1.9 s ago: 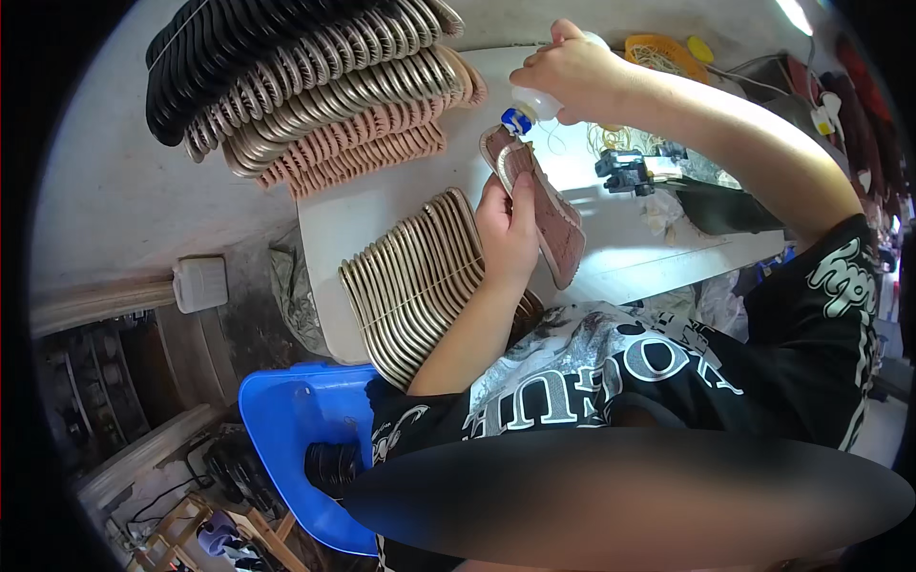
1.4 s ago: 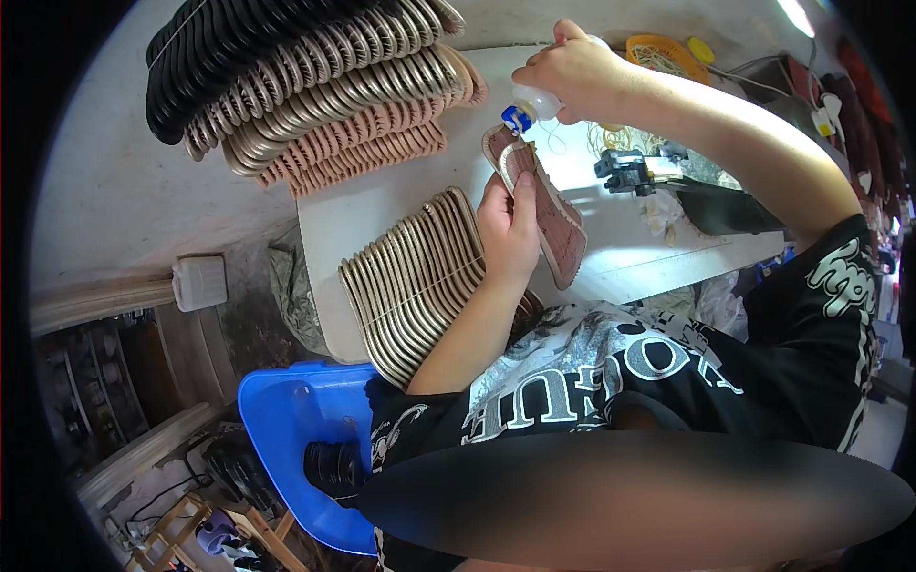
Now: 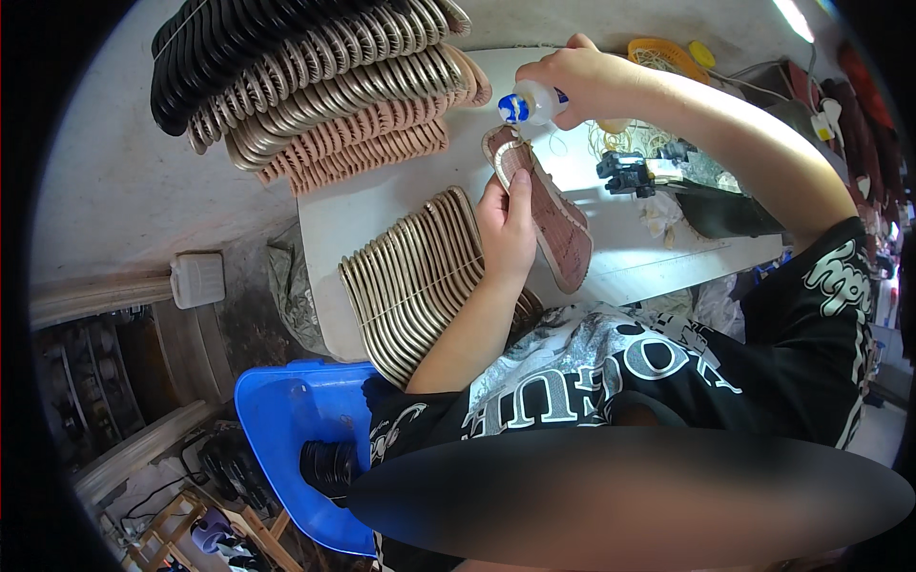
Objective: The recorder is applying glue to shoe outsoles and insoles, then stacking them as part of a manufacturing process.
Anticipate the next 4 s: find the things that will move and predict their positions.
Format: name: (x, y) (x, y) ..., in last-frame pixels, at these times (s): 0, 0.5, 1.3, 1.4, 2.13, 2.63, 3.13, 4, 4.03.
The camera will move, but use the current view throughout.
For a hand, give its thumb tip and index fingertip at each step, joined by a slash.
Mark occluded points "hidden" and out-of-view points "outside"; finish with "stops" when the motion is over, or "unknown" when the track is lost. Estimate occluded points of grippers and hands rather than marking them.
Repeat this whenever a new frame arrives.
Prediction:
white glue bottle with blue cap: (548, 99) (556, 113) (559, 116) (560, 115) (560, 115) (560, 115) (553, 92) (519, 67) (519, 67)
left hand: (521, 175)/(534, 176) (521, 173)/(529, 170) (523, 172)/(535, 172) (523, 172)/(535, 173) (523, 172)/(536, 174) (523, 171)/(538, 172) (516, 169)/(533, 174) (506, 173)/(524, 174) (503, 173)/(519, 174)
right hand: (573, 124)/(527, 96) (591, 135)/(538, 101) (590, 133)/(542, 99) (592, 135)/(544, 101) (592, 134)/(547, 101) (590, 125)/(542, 94) (567, 106)/(544, 67) (588, 145)/(565, 91) (603, 166)/(575, 112)

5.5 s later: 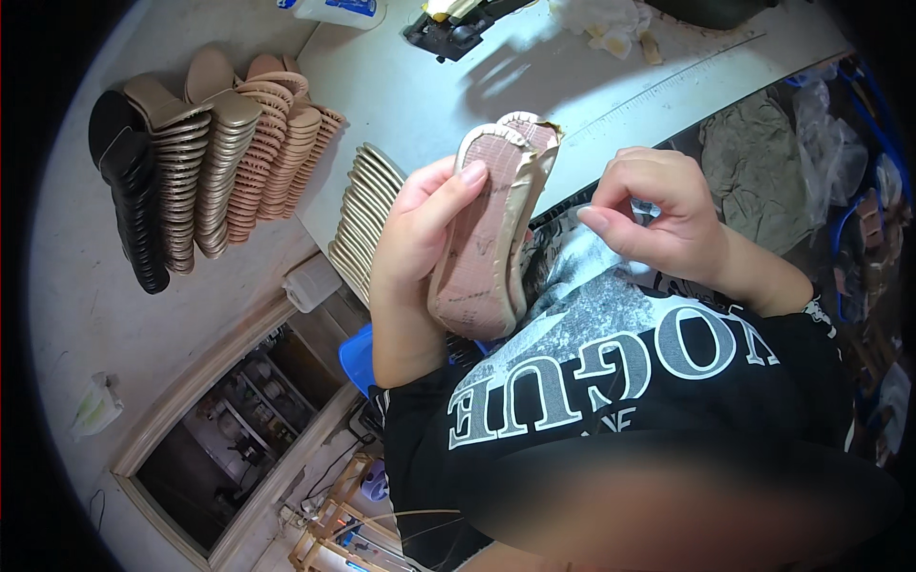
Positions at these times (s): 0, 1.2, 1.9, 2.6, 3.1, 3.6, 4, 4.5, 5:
gold insole with pink underside: (481, 233) (509, 236) (472, 211) (444, 207) (436, 221) (448, 213) (450, 215) (458, 240) (468, 265)
gold insole with pink underside: (532, 179) (562, 170) (462, 109) (407, 121) (398, 127) (413, 115) (433, 118) (489, 166) (514, 211)
left hand: (477, 166)/(512, 172) (515, 205)/(542, 200) (445, 141)/(471, 139) (410, 159)/(438, 144) (389, 175)/(417, 155) (407, 166)/(439, 147) (406, 172)/(443, 159) (429, 187)/(471, 180) (451, 219)/(493, 211)
right hand: (591, 223)/(608, 222) (647, 221)/(654, 201) (512, 282)/(462, 146) (456, 308)/(430, 152) (462, 315)/(399, 161) (454, 309)/(421, 150) (506, 282)/(437, 88) (583, 242)/(463, 121) (623, 287)/(505, 190)

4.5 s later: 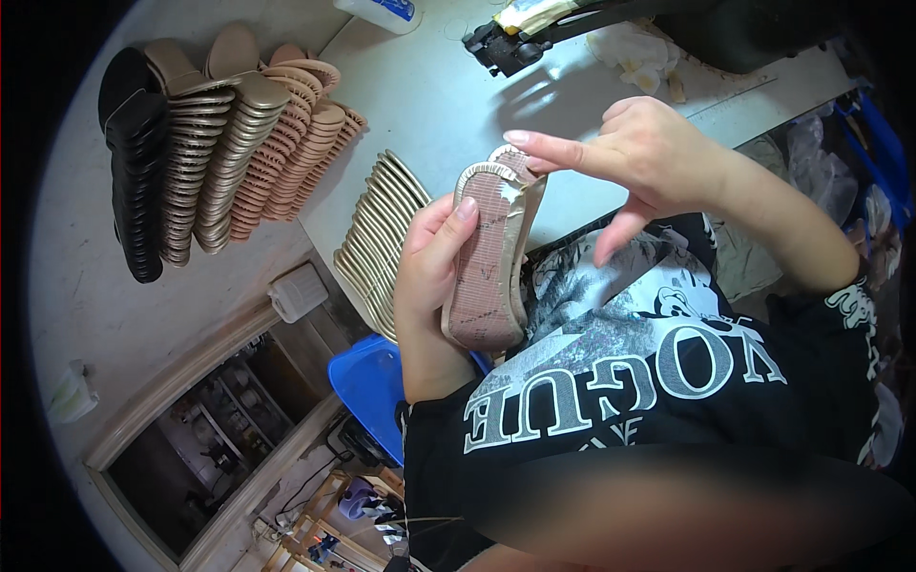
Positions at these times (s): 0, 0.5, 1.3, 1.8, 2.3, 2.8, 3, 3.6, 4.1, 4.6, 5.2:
gold insole with pink underside: (487, 257) (499, 282) (516, 265) (520, 268) (522, 271) (548, 283) (539, 278) (537, 272) (470, 231) (518, 254) (540, 253)
gold insole with pink underside: (524, 186) (550, 232) (540, 165) (536, 172) (546, 181) (556, 199) (566, 190) (560, 182) (494, 178) (571, 188) (609, 201)
left hand: (464, 200)/(502, 198) (487, 234)/(525, 231) (499, 214)/(526, 201) (502, 225)/(535, 212) (505, 236)/(538, 214) (539, 246)/(570, 235) (530, 243)/(561, 229) (526, 233)/(554, 223) (421, 171)/(464, 155) (478, 213)/(513, 187) (508, 214)/(560, 199)
right hand: (615, 266)/(519, 137) (648, 310)/(552, 210) (613, 385)/(581, 151) (586, 359)/(572, 137) (641, 379)/(609, 133) (595, 342)/(566, 150) (622, 340)/(611, 124) (589, 322)/(576, 147) (648, 178)/(614, 145) (639, 134)/(611, 184) (634, 140)/(546, 161)

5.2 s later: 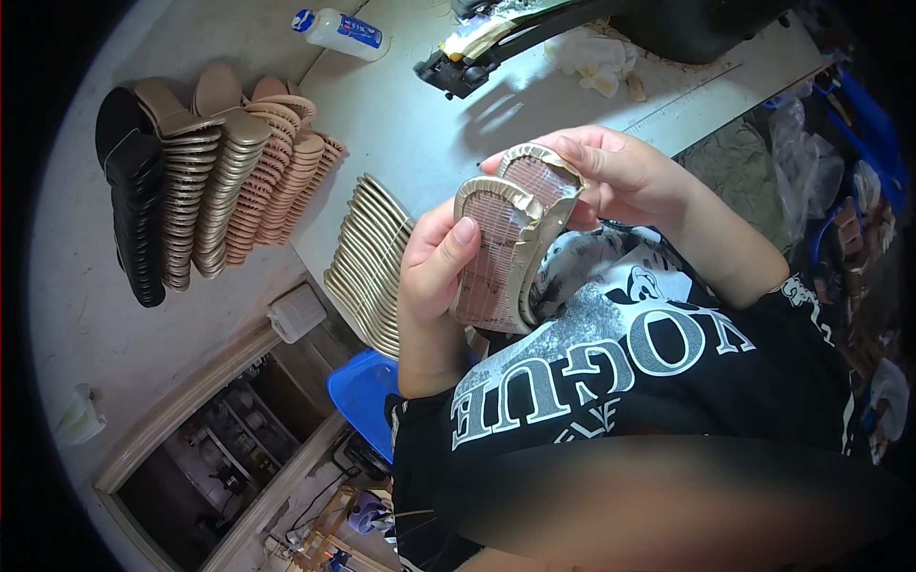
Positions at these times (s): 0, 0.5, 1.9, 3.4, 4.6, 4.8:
gold insole with pink underside: (495, 257) (470, 228) (557, 219) (556, 239) (541, 244) (541, 250)
gold insole with pink underside: (548, 203) (525, 206) (544, 153) stops
left hand: (461, 225)/(513, 205) (442, 161)/(491, 156) (540, 190)/(545, 197) (565, 204)/(549, 218) (544, 209)/(531, 225) (539, 209)/(527, 226)
right hand: (568, 143)/(498, 172) (582, 128)/(503, 149) (601, 203)/(576, 206) (598, 218)/(607, 221) (582, 224)/(563, 225) (578, 226)/(554, 225)

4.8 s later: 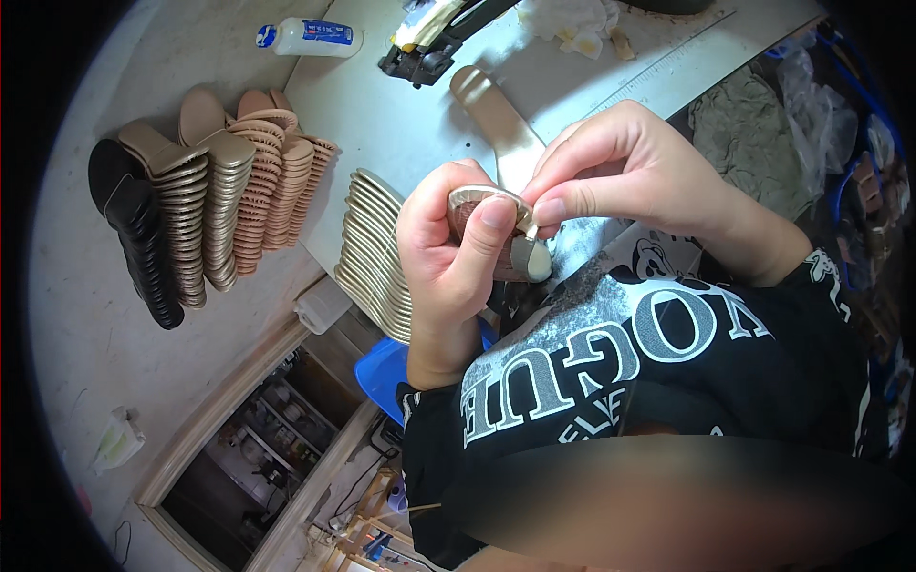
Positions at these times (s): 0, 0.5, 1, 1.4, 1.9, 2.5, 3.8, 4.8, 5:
gold insole with pink underside: (512, 239) (505, 231) (501, 235) (487, 217) (498, 222) (522, 204) (404, 155) (363, 169) (379, 149)
left hand: (503, 198)/(500, 213) (505, 193)/(495, 196) (498, 186)/(493, 200) (503, 185)/(489, 174) (495, 177)/(483, 166) (499, 174)/(507, 162) (387, 120)/(404, 126) (332, 126)/(352, 124) (382, 132)/(363, 129)
right hand: (549, 211)/(526, 210) (548, 210)/(559, 200) (540, 210)/(521, 208) (540, 195)/(538, 186) (532, 205)/(532, 202) (532, 177)/(564, 170) (429, 160)/(455, 197) (534, 93)/(538, 115) (523, 124)/(545, 118)

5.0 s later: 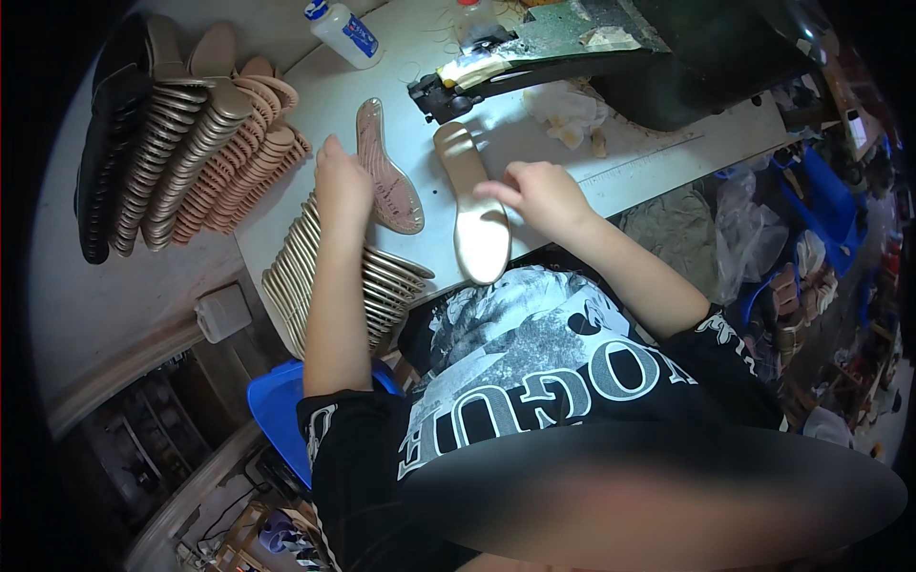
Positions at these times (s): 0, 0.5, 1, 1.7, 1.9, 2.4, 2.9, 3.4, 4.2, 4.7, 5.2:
gold insole with pink underside: (474, 203) (440, 211) (436, 266) (454, 256) (443, 249) (450, 248) (446, 269) (441, 264) (429, 263) (438, 260) (450, 235)
left hand: (360, 154)/(342, 145) (417, 191)/(377, 169) (409, 236)/(453, 201) (443, 224)/(443, 217) (444, 221)/(432, 218) (466, 216)/(450, 214) (451, 224)/(457, 226) (445, 212)/(448, 215) (437, 213)/(436, 214) (398, 224)/(441, 203) (417, 212)/(452, 188)
right hand: (492, 190)/(510, 190) (471, 218)/(469, 204) (447, 245)/(432, 237) (498, 209)/(475, 215) (500, 210)/(487, 212) (493, 200)/(508, 201) (496, 221)/(484, 232) (484, 232)/(495, 224) (472, 227)/(478, 223) (462, 206)/(472, 209) (476, 176)/(485, 184)

